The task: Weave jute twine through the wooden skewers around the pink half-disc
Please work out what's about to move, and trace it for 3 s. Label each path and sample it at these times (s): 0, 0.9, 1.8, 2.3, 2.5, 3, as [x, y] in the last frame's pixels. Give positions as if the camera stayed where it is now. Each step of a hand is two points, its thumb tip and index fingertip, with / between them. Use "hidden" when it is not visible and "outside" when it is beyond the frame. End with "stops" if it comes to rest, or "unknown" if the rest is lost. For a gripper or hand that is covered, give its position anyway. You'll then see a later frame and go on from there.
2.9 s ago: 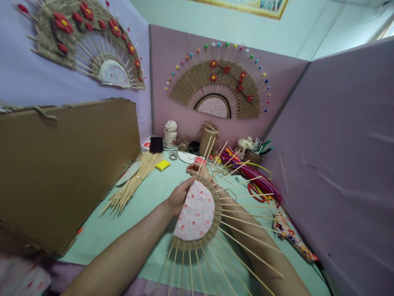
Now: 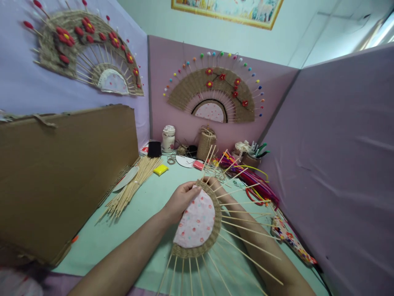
pink half-disc fan with wooden skewers: [198, 220] [191, 212] [191, 216] stops
left hand: [203, 188]/[205, 188] [194, 182]/[190, 178] [192, 182]/[191, 183] stops

